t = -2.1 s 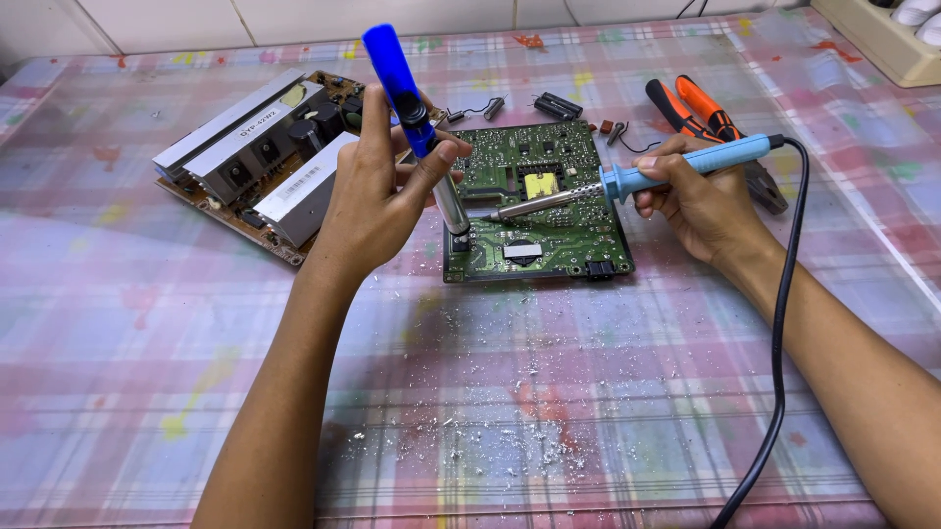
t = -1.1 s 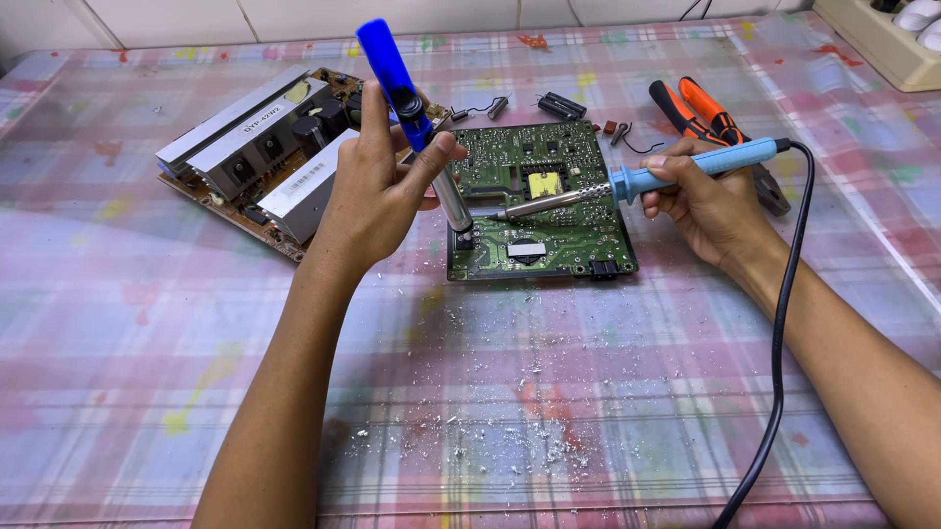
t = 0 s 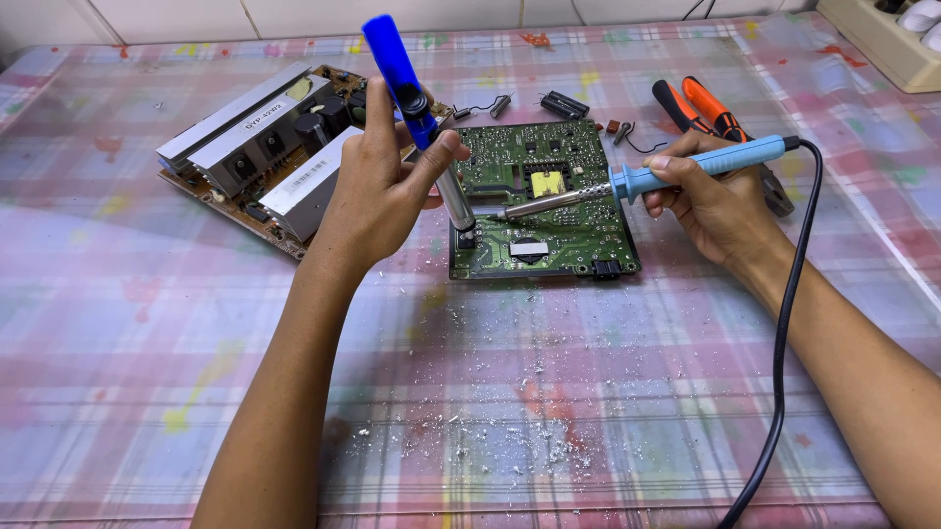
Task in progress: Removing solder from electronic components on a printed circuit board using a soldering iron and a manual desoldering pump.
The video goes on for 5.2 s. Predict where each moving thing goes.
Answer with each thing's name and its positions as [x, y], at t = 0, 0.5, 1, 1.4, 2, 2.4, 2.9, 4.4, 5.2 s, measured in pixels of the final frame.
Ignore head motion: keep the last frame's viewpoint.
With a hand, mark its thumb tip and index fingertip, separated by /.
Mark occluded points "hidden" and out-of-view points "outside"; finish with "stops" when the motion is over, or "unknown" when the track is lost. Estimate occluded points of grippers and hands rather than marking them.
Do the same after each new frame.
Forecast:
light blue soldering iron: [638, 179] [639, 178] [638, 179] [637, 160] [634, 187] [633, 190] [629, 197] [636, 186] [632, 185]
left hand: [458, 134]/[426, 110] [459, 133]/[423, 116] [456, 134]/[424, 120] [451, 131]/[423, 99] [454, 132]/[424, 110] [453, 133]/[419, 116] [453, 131]/[416, 116] [446, 130]/[409, 113] [442, 140]/[413, 124]
right hand: [653, 159]/[655, 169] [654, 158]/[656, 168] [655, 159]/[657, 170] [642, 139]/[651, 154] [630, 181]/[643, 188] [629, 184]/[643, 189] [624, 189]/[636, 192] [634, 187]/[631, 173] [625, 185]/[632, 174]

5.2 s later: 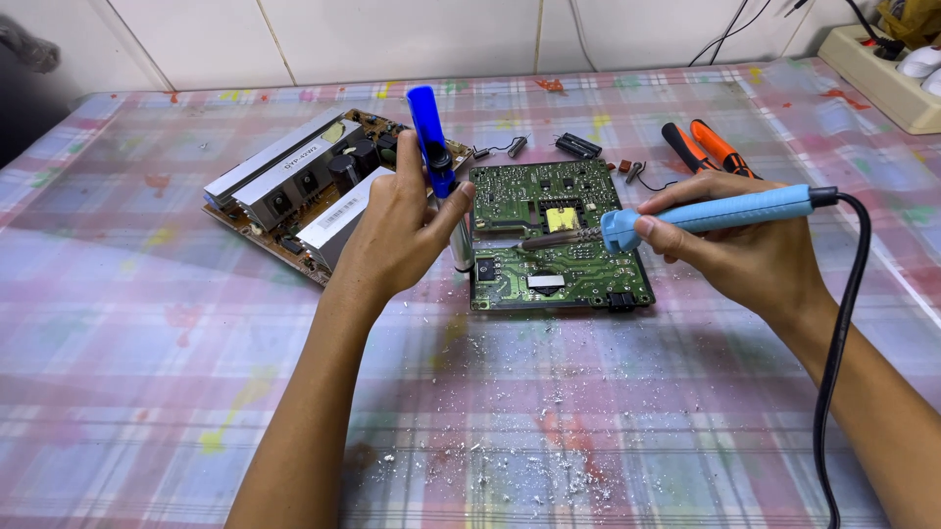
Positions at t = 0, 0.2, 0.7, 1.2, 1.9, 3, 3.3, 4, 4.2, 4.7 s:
light blue soldering iron: [647, 225] [659, 222] [655, 227] [654, 228] [651, 233] [645, 253] [663, 227] [660, 229] [660, 230] [650, 283]
left hand: [471, 183]/[444, 168] [464, 170]/[431, 142] [474, 177]/[441, 164] [475, 176]/[445, 151] [474, 176]/[443, 153] [470, 176]/[442, 151] [473, 178]/[443, 143] [472, 178]/[441, 157] stops
right hand: [640, 225]/[647, 214] [656, 208]/[665, 211] [653, 208]/[661, 217] [651, 207]/[659, 218] [647, 218]/[659, 226] [632, 247]/[655, 252] [662, 200]/[673, 221] [660, 201]/[671, 226] [661, 204]/[673, 227] [651, 266]/[664, 285]

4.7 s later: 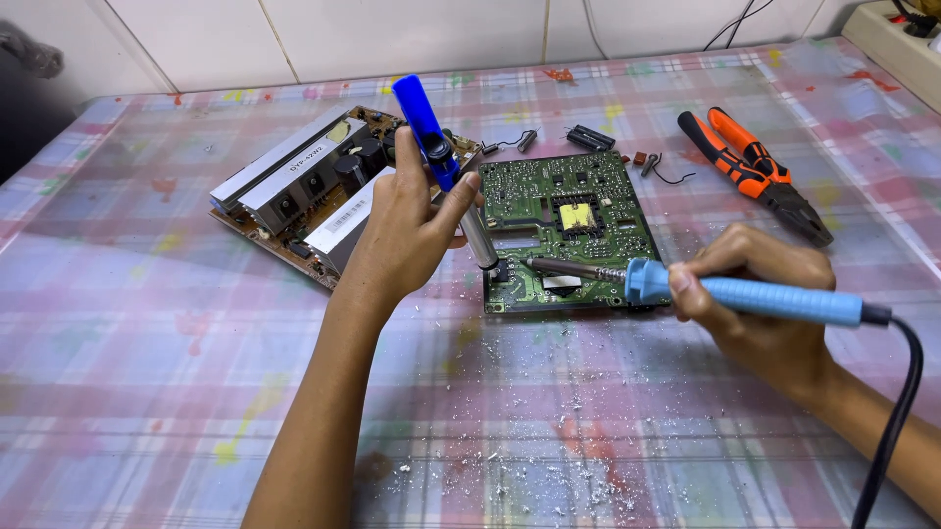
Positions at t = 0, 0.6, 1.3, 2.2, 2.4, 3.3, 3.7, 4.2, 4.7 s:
blue and silver desoldering pump: [447, 173] [454, 177] [450, 170] [462, 176] [470, 180] [436, 167] [458, 176] [474, 180] [477, 182]
light blue soldering iron: [673, 285] [659, 317] [682, 254] [684, 250] [692, 245] [594, 161] [607, 178] [641, 174] [636, 179]
left hand: [479, 175]/[447, 163] [483, 179]/[454, 153] [479, 168]/[445, 157] [493, 177]/[460, 167] [499, 181]/[463, 170] [470, 168]/[436, 145] [484, 184]/[460, 158] [500, 193]/[480, 166] [506, 194]/[487, 168]
right hand: [673, 267]/[687, 287] [652, 301]/[667, 314] [695, 234]/[707, 256] [698, 223]/[713, 249] [707, 221]/[726, 245] [579, 157]/[595, 142] [589, 180]/[599, 165] [632, 163]/[644, 154] [623, 169]/[640, 159]

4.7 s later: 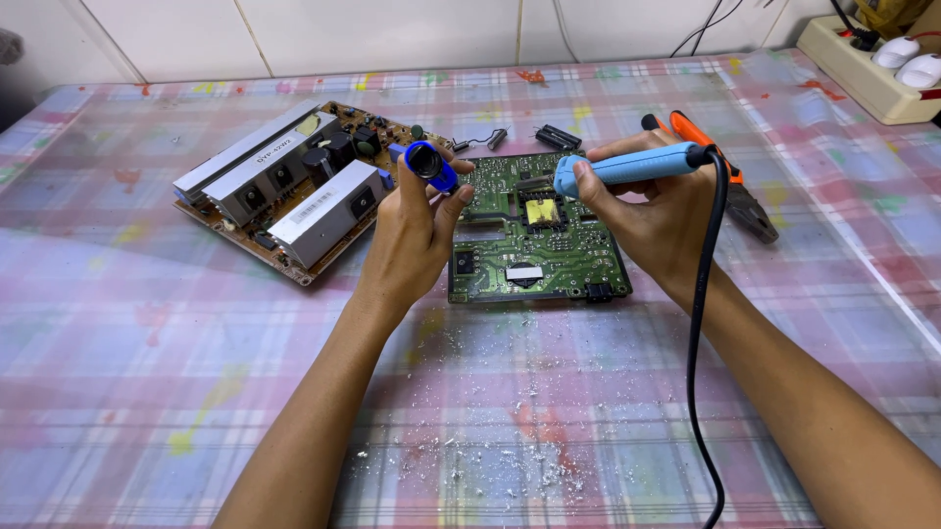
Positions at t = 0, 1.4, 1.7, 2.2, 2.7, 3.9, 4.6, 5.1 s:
blue and silver desoldering pump: [440, 175] [385, 124] [422, 111] [439, 127] [467, 121] [469, 142] [472, 143] [500, 137]
light blue soldering iron: [591, 173] [590, 169] [591, 172] [595, 167] [603, 160] [610, 156] stops
left hand: [469, 187]/[450, 161] [402, 107]/[397, 108] [398, 84]/[429, 162] [423, 103]/[400, 105] [504, 111]/[468, 70] [494, 143]/[463, 117] [495, 143]/[466, 118] [523, 144]/[503, 121]
right hand: [578, 164]/[595, 154] [572, 161]/[584, 163] [574, 163]/[583, 165] [580, 150]/[591, 157] [591, 139]/[602, 148] [598, 132]/[602, 146] [611, 137]/[620, 135] [614, 137]/[620, 135]

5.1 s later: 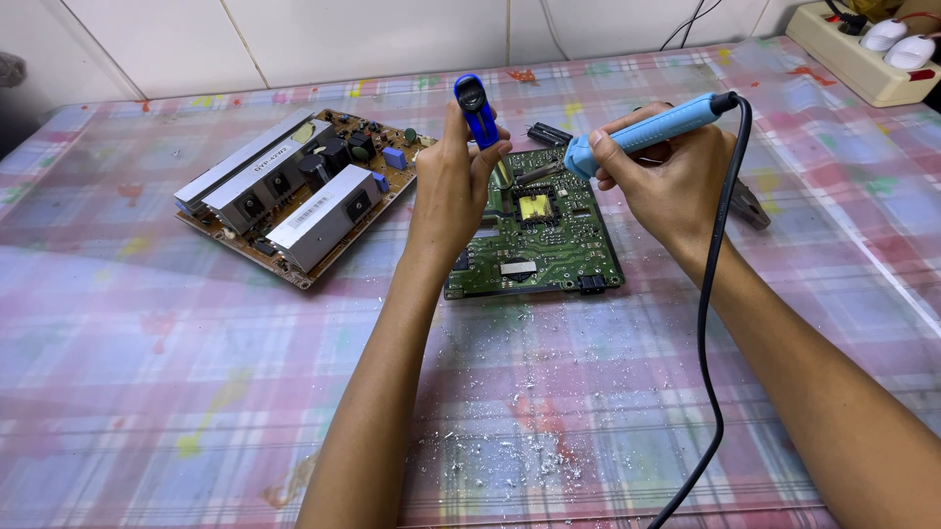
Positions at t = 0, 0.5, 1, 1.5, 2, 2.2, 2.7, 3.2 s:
blue and silver desoldering pump: [487, 135] [421, 130] [424, 131] [417, 127] [349, 126] [359, 113] [386, 132] [376, 120]
light blue soldering iron: [601, 148] [598, 149] [595, 151] [584, 143] [538, 91] [546, 92] [565, 127] [592, 153]
left hand: [510, 141]/[489, 120] [441, 125]/[408, 103] [443, 127]/[419, 111] [435, 123]/[403, 96] [353, 91]/[375, 105] [325, 91]/[384, 148] [363, 99]/[359, 125] [396, 103]/[376, 99]
right hand: [598, 130]/[603, 128] [594, 130]/[602, 127] [585, 131]/[594, 137] [569, 123]/[582, 130] [522, 74]/[549, 91] [527, 76]/[559, 88] [541, 120]/[552, 119] [578, 134]/[590, 141]

